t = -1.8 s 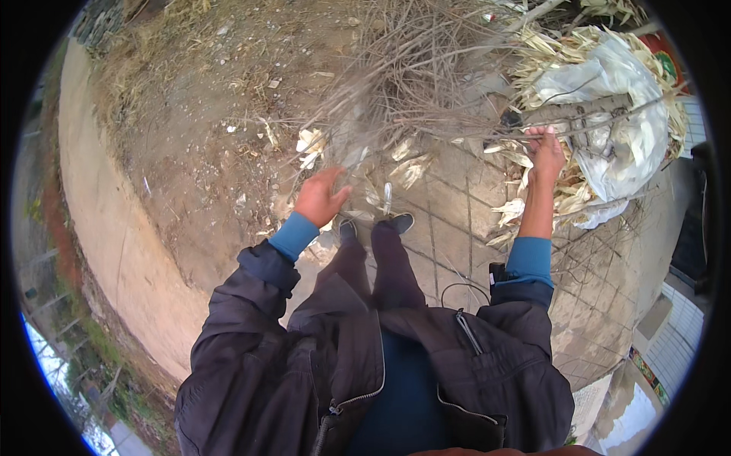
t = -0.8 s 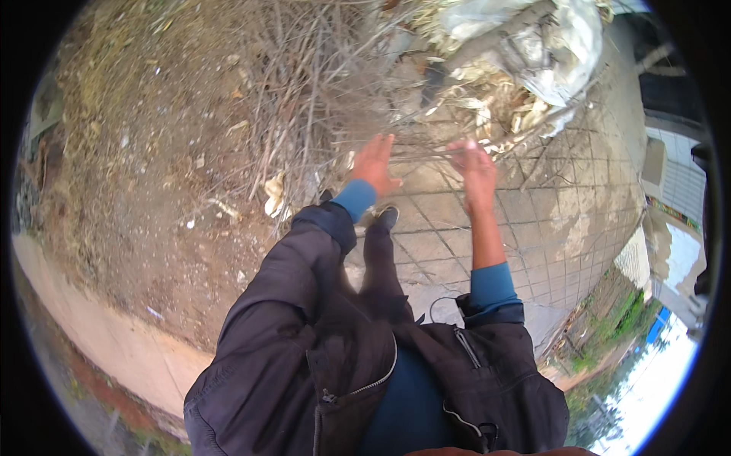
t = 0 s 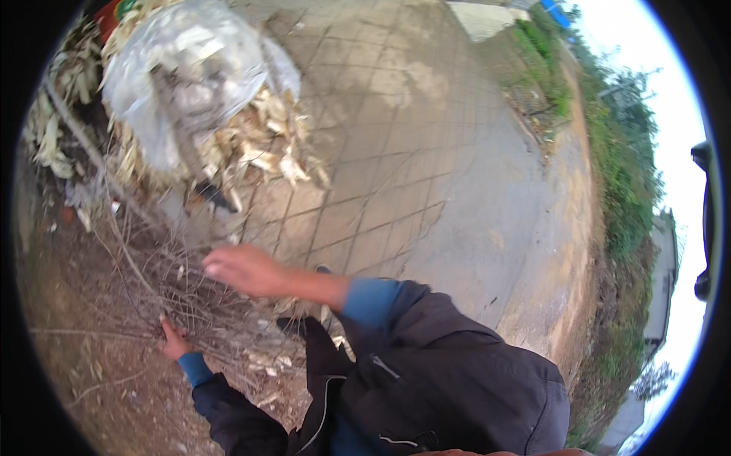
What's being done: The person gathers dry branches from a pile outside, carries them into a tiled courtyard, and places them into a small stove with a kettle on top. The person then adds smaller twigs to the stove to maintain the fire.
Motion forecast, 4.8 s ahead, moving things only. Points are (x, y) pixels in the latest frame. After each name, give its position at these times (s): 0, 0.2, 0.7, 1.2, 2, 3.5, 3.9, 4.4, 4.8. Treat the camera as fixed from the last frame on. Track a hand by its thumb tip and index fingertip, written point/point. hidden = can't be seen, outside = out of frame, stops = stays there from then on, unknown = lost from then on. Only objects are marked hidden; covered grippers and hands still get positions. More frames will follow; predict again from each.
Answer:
bundle of long dry branches: (143, 333) (129, 387) outside outside hidden (138, 402) (152, 441) outside (124, 314)
bunch of forked dry branches: hidden hidden (151, 394) (151, 394) (200, 441) (175, 218) (200, 241) (248, 213) (258, 238)
left hand: (164, 312)/(170, 315) (156, 375)/(166, 379) outside outside outside (176, 421)/(169, 424) (186, 452)/(188, 454) outside (152, 328)/(151, 324)
right hand: (216, 274)/(210, 266) (292, 258)/(286, 259) (259, 299)/(254, 302) (228, 370)/(211, 364) (209, 414)/(197, 418) (178, 185)/(187, 169) (199, 212)/(202, 201) (249, 205)/(246, 201) (263, 224)/(261, 221)

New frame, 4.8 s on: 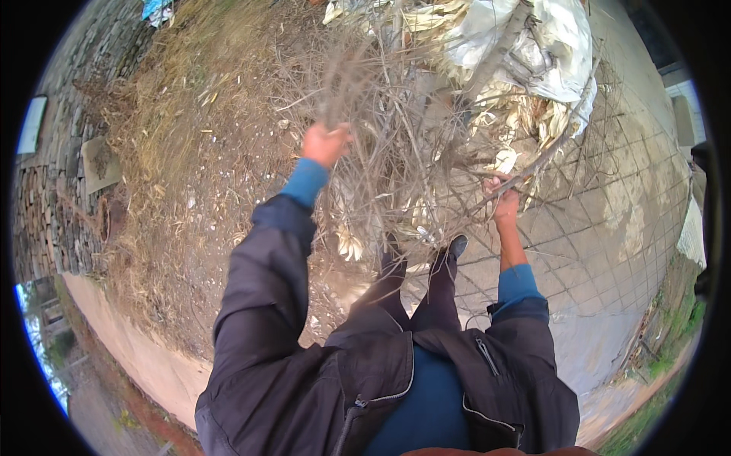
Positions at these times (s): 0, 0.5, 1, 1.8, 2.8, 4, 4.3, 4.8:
bundle of long dry branches: (337, 91) (409, 107) (301, 125) (398, 160) (384, 159) (261, 163) (289, 151) (315, 144)
bunch of forked dry branches: (491, 182) (499, 217) (533, 210) (495, 154) (416, 144) (528, 242) (603, 314) (644, 152)
left hand: (346, 125)/(345, 123) (427, 125)/(426, 132) (314, 147)/(314, 155) (417, 195)/(408, 189) (397, 180)/(400, 172) (264, 174)/(272, 182) (296, 169)/(304, 177) (322, 168)/(330, 171)
right hand: (495, 178)/(493, 174) (497, 221)/(494, 214) (547, 214)/(545, 207) (500, 146)/(498, 149) (459, 161)/(460, 137) (556, 283)/(563, 279) (579, 342)/(579, 348) (656, 191)/(663, 197)

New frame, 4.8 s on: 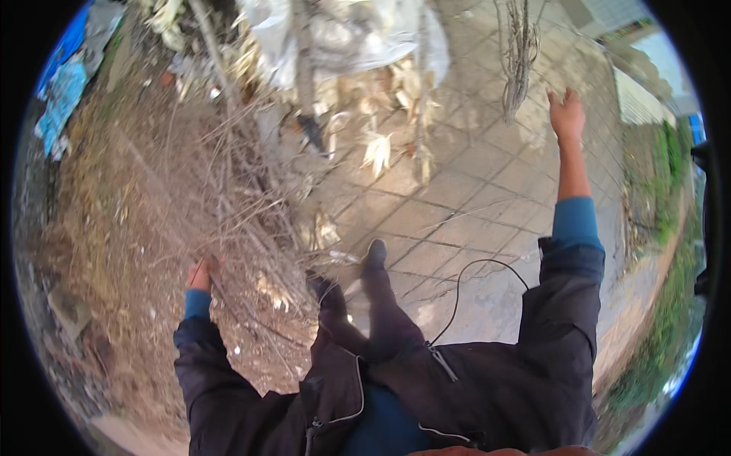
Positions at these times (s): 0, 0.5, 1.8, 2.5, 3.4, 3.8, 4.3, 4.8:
bundle of long dry branches: (188, 239) (176, 268) (179, 268) (126, 336) (159, 275) (168, 281) (181, 279) (183, 288)
bunch of forked dry branches: (517, 57) (460, 57) stops
thin curved branch: hidden hidden (251, 208) (190, 133) (600, 151) (612, 210) (575, 227) hidden
left hand: (204, 256)/(212, 255) (192, 286)/(198, 285) (196, 282)/(193, 277) (150, 354)/(151, 353) (175, 302)/(179, 308) (186, 301)/(192, 307) (194, 297)/(199, 304) (210, 306)/(219, 316)
right hand: (552, 92)/(566, 94) (320, 249)/(320, 239) (270, 228)/(273, 238) (237, 149)/(245, 149) (653, 258)/(651, 253) (638, 313)/(639, 309) (646, 214)/(645, 216) (399, 55)/(386, 46)

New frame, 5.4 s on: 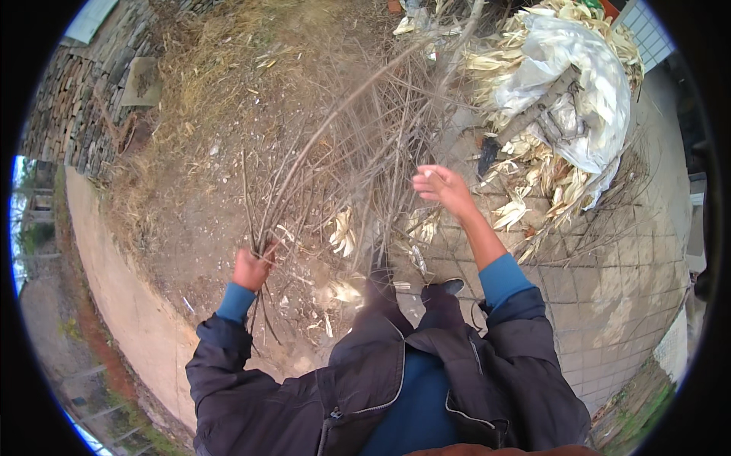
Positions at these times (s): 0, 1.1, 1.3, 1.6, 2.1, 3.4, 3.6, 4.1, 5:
bundle of long dry branches: (278, 205) (297, 223) (284, 210) (273, 215) (268, 155) (471, 14) (511, 43) (517, 201) (563, 254)
left hand: (273, 248)/(277, 248) (271, 278)/(275, 258) (273, 282)/(267, 263) (263, 290)/(257, 272) (266, 231)/(257, 210) (384, 22)/(363, 13) (447, 49)/(428, 34) (444, 117)/(445, 93) (430, 114)/(423, 91)
right hand: (428, 170)/(421, 168) (336, 62)/(335, 63) (325, 58)/(324, 58) (298, 63)/(298, 64) outside (616, 322)/(625, 309) (599, 356)/(606, 349) (570, 379)/(580, 378) (602, 401)/(609, 411)

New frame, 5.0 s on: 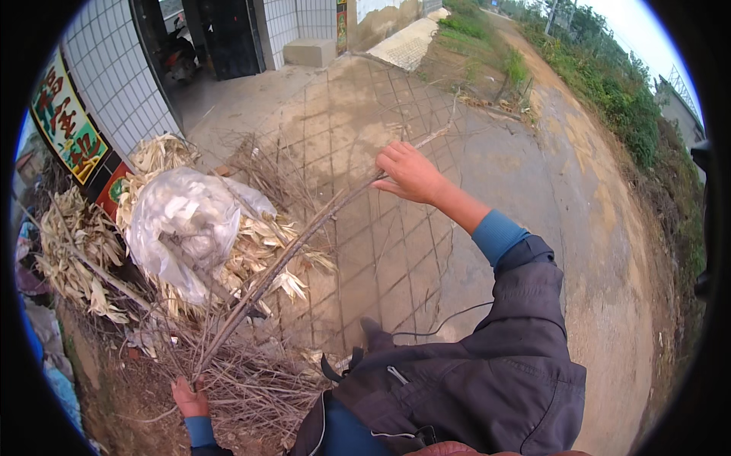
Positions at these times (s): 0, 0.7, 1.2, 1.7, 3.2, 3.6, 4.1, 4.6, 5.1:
bundle of long dry branches: (251, 296) (219, 271) (279, 254) (284, 267) (260, 252) (280, 248) (232, 258) (217, 257) (284, 233)
short thin twig piece: hidden hidden hidden hidden (388, 210) (350, 168) (371, 205) (333, 219) (298, 230)
left hand: (197, 377)/(183, 378) (202, 365)/(199, 370) (273, 344)/(273, 353) (278, 343)/(278, 350) (267, 290)/(260, 307) (283, 269)/(281, 273) (250, 274)/(253, 282) (247, 266)/(250, 276) (299, 244)/(303, 248)
right hand: (375, 188)/(384, 171) (345, 142)/(360, 145) (338, 103)/(330, 118) (348, 124)/(350, 133) (384, 152)/(379, 164) (346, 140)/(337, 151) (363, 202)/(355, 195) (356, 250)/(351, 240) (321, 264)/(314, 249)

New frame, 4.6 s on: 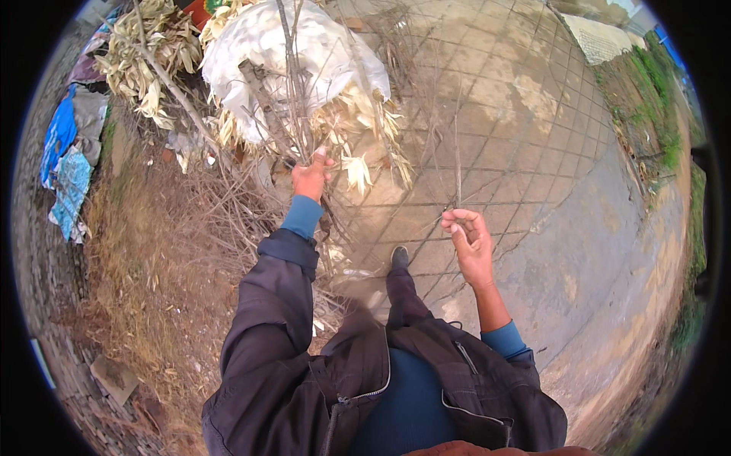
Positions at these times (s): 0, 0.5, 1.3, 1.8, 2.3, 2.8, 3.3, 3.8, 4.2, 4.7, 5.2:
bundle of long dry branches: (299, 108) (386, 126) (470, 137) (435, 50) (405, 107) stops
short thin twig piece: (457, 171) (409, 152) hidden hidden hidden hidden hidden hidden hidden hidden hidden
bunch of thick dry sticks: hidden hidden hidden hidden hidden (257, 264) (257, 264) (257, 264) (261, 268) (259, 269) (236, 277)
left hand: (324, 149)/(322, 158) (401, 170)/(400, 172) (481, 189)/(471, 168) (370, 231)/(346, 207) (313, 320)/(304, 322) (302, 314)/(293, 319) (318, 306)/(304, 308) (299, 287)/(276, 288) (296, 288)/(285, 290) (299, 289)/(295, 290) (290, 299)/(285, 301)
right hand: (455, 224)/(457, 207) (409, 207)/(413, 184) (448, 212)/(477, 183) (438, 72)/(452, 56) (398, 209)/(398, 202) (365, 253)/(365, 252) (307, 276)/(302, 268) (333, 277)/(328, 270) (312, 270)/(307, 260) (288, 269)/(292, 265) (277, 264)/(278, 264)

